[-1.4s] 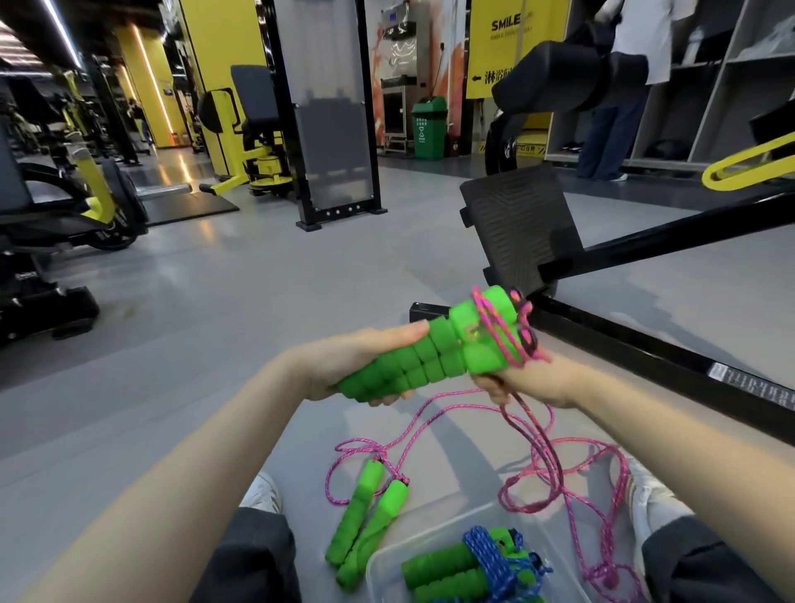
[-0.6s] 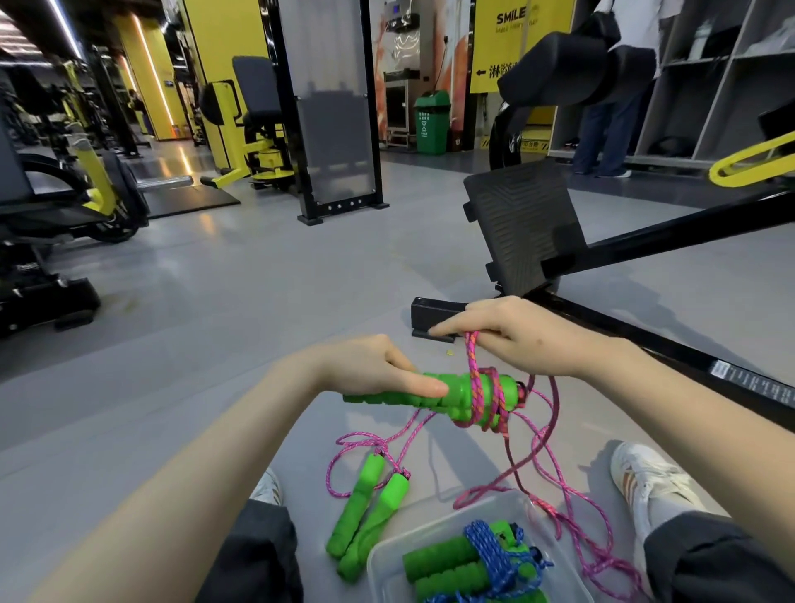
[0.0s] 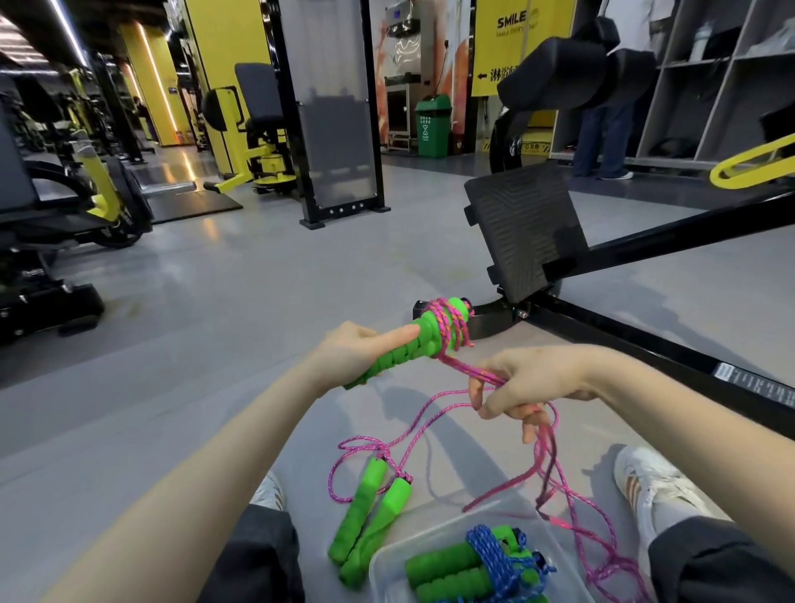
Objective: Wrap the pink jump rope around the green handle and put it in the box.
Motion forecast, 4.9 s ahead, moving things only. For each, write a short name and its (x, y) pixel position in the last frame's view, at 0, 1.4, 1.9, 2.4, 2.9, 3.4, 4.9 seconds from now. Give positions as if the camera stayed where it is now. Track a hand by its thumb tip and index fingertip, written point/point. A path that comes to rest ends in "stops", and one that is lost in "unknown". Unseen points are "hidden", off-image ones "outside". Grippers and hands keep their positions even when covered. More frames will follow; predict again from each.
pink jump rope with green handles: (420, 338) (377, 326) (424, 384) (452, 413) (384, 331) (345, 329) (436, 342)
left hand: (422, 326)/(388, 362) (384, 314)/(348, 356) (427, 388)/(405, 383) (459, 405)/(415, 423) (394, 307)/(377, 353) (346, 305)/(350, 350) (433, 327)/(435, 374)
right hand: (487, 416)/(480, 414) (502, 377)/(503, 385) (499, 282)/(470, 278) (504, 303)/(480, 300) (554, 366)/(541, 382) (609, 322)/(605, 353) (468, 344)/(483, 349)

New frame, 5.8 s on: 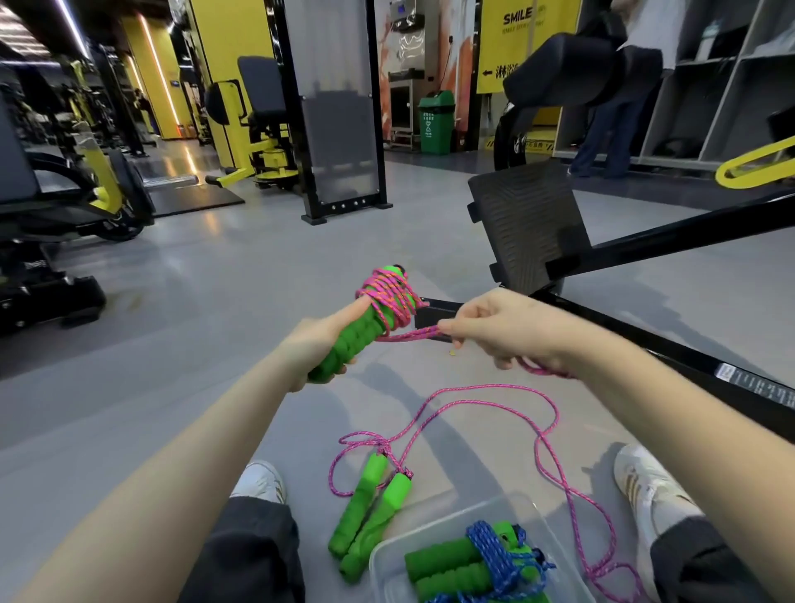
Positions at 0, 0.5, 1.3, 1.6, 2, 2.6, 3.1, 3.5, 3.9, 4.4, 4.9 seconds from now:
pink jump rope with green handles: (366, 322) (443, 410) (387, 311) (402, 316) (437, 319) (446, 321) (441, 328) (440, 340) (439, 346) (432, 352) (452, 392)
left hand: (370, 297)/(366, 340) (453, 392)/(416, 422) (382, 280)/(401, 332) (399, 284)/(420, 341) (434, 288)/(454, 344) (447, 296)/(456, 346) (442, 302)/(447, 350) (444, 309)/(450, 357) (443, 313)/(453, 360) (437, 319)/(445, 366) (505, 429)/(469, 408)
right hand: (434, 324)/(459, 349) (474, 316)/(472, 327) (441, 319)/(429, 320) (432, 325)/(424, 317) (485, 255)/(497, 234) (499, 253)/(499, 250) (487, 274)/(478, 267) (485, 295)/(478, 313) (479, 293)/(468, 300) (471, 314)/(456, 315) (444, 371)/(439, 369)

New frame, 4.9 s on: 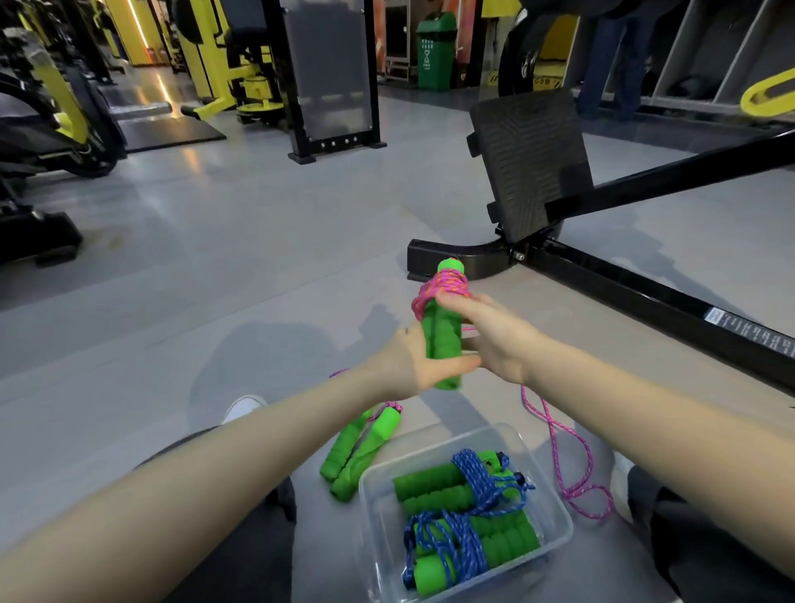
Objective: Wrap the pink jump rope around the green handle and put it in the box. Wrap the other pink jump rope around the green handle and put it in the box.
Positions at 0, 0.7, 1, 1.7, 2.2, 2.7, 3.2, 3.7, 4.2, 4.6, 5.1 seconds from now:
pink jump rope with green handles: (443, 323) (471, 413) (467, 404) (478, 439) (450, 489) (449, 486) stops
pink jump rope with green handles: (360, 448) (360, 448) (360, 448) (360, 448) (360, 448) (360, 448) (360, 448) (360, 448) (377, 422) (380, 344) (394, 303)
left hand: (496, 358)/(461, 341) (421, 399)/(392, 408) (424, 430)/(415, 435) (457, 400)/(456, 428) (442, 464)/(449, 478) (415, 447)/(414, 486) (439, 505)/(437, 456) (426, 426)/(409, 407) (390, 458)/(359, 406) (394, 372)/(370, 343) (410, 335)/(384, 311)
right hand: (436, 302)/(431, 302) (470, 406)/(447, 393) (472, 397)/(444, 383) (472, 422)/(446, 424) (475, 507)/(440, 439) (457, 498)/(428, 441) (481, 496)/(452, 448) (458, 450)/(447, 427) (437, 408)/(435, 406) (401, 340)/(407, 360) (403, 273)/(399, 308)

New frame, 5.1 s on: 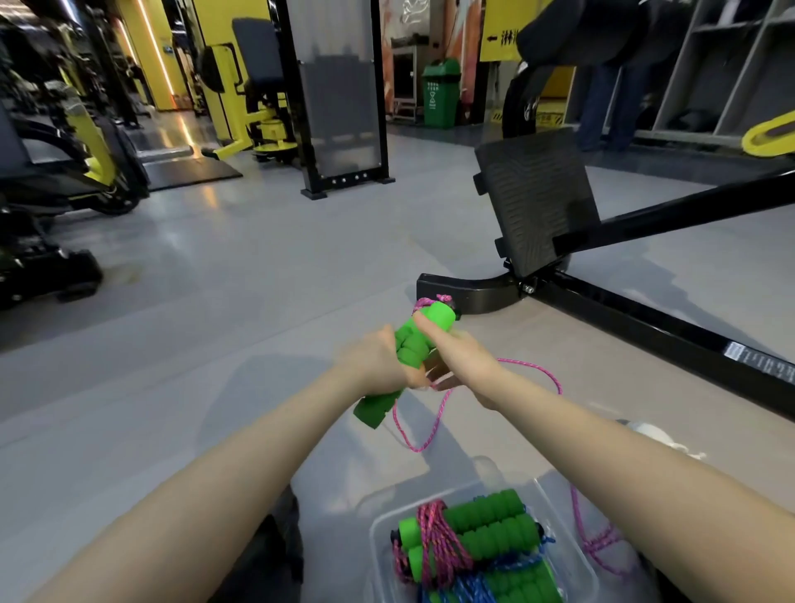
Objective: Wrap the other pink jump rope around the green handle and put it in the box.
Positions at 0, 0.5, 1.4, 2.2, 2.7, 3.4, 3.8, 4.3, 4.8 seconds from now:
pink jump rope with green handles: (407, 356) (420, 355) (439, 331) (410, 303) (438, 348) (415, 283) (397, 315) (455, 355) (402, 272)
left hand: (422, 377)/(395, 352) (416, 371)/(415, 327) (444, 340)/(403, 355) (407, 295)/(382, 333) (437, 348)/(408, 354) (404, 270)/(388, 322) (394, 314)/(359, 327) (446, 356)/(423, 338) (394, 277)/(375, 296)
right hand: (415, 316)/(411, 350) (461, 367)/(417, 294) (459, 353)/(442, 287) (443, 342)/(437, 351) (464, 299)/(437, 305) (444, 314)/(422, 312) (475, 325)/(453, 338) (468, 314)/(438, 307) (467, 334)/(452, 343)

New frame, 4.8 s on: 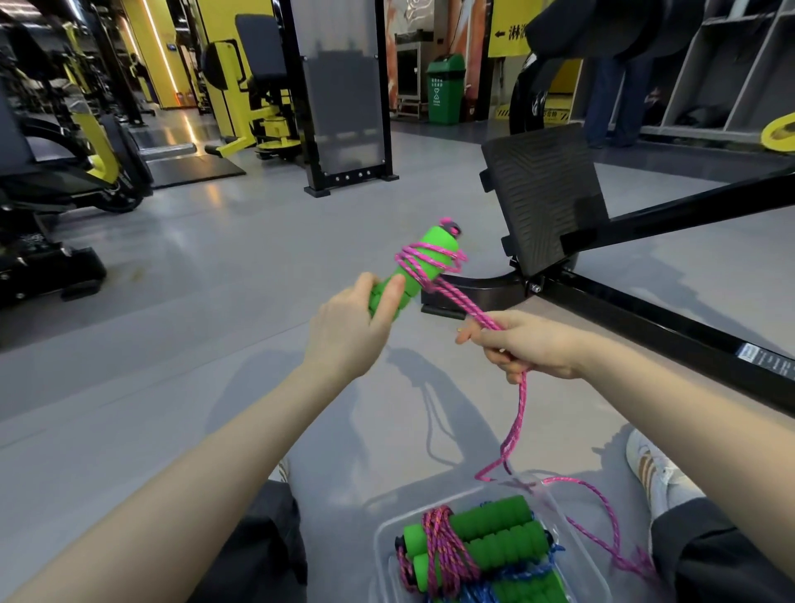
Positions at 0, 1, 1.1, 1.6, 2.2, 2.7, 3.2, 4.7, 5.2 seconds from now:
pink jump rope with green handles: (410, 274) (480, 353) (471, 327) (388, 317) (478, 379) (404, 280) (423, 348) (395, 318) (423, 330)
left hand: (400, 278)/(379, 297) (461, 345)/(450, 319) (456, 325)/(438, 306) (387, 315)/(354, 326) (459, 363)/(452, 330) (388, 278)/(374, 323) (421, 342)/(390, 346) (382, 278)/(416, 336) (414, 288)/(442, 350)
right hand: (475, 336)/(459, 345) (488, 313)/(458, 306) (490, 330)/(474, 335) (456, 337)/(439, 349) (466, 290)/(446, 288) (448, 355)/(440, 365) (477, 290)/(449, 302) (439, 272)/(416, 255) (460, 256)/(471, 241)

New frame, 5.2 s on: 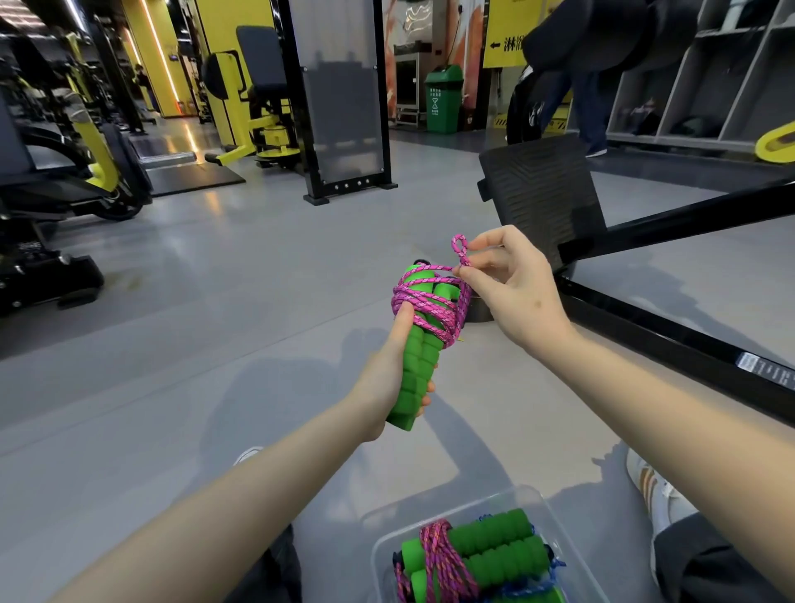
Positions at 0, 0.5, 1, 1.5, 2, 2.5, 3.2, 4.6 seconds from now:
pink jump rope with green handles: (421, 342) (431, 344) (426, 362) (426, 357) (425, 364) (425, 367) (427, 366) (472, 517)
left hand: (411, 300)/(440, 361) (423, 311)/(443, 359) (419, 321)/(442, 367) (419, 323)/(434, 367) (417, 325)/(436, 369) (417, 327)/(435, 375) (421, 323)/(449, 384) (495, 532)/(486, 548)
right hand: (457, 267)/(469, 253) (466, 271)/(456, 258) (465, 300)/(446, 297) (459, 305)/(446, 294) (456, 310)/(444, 299) (459, 314)/(434, 306) (452, 311)/(446, 303) (512, 546)/(470, 427)

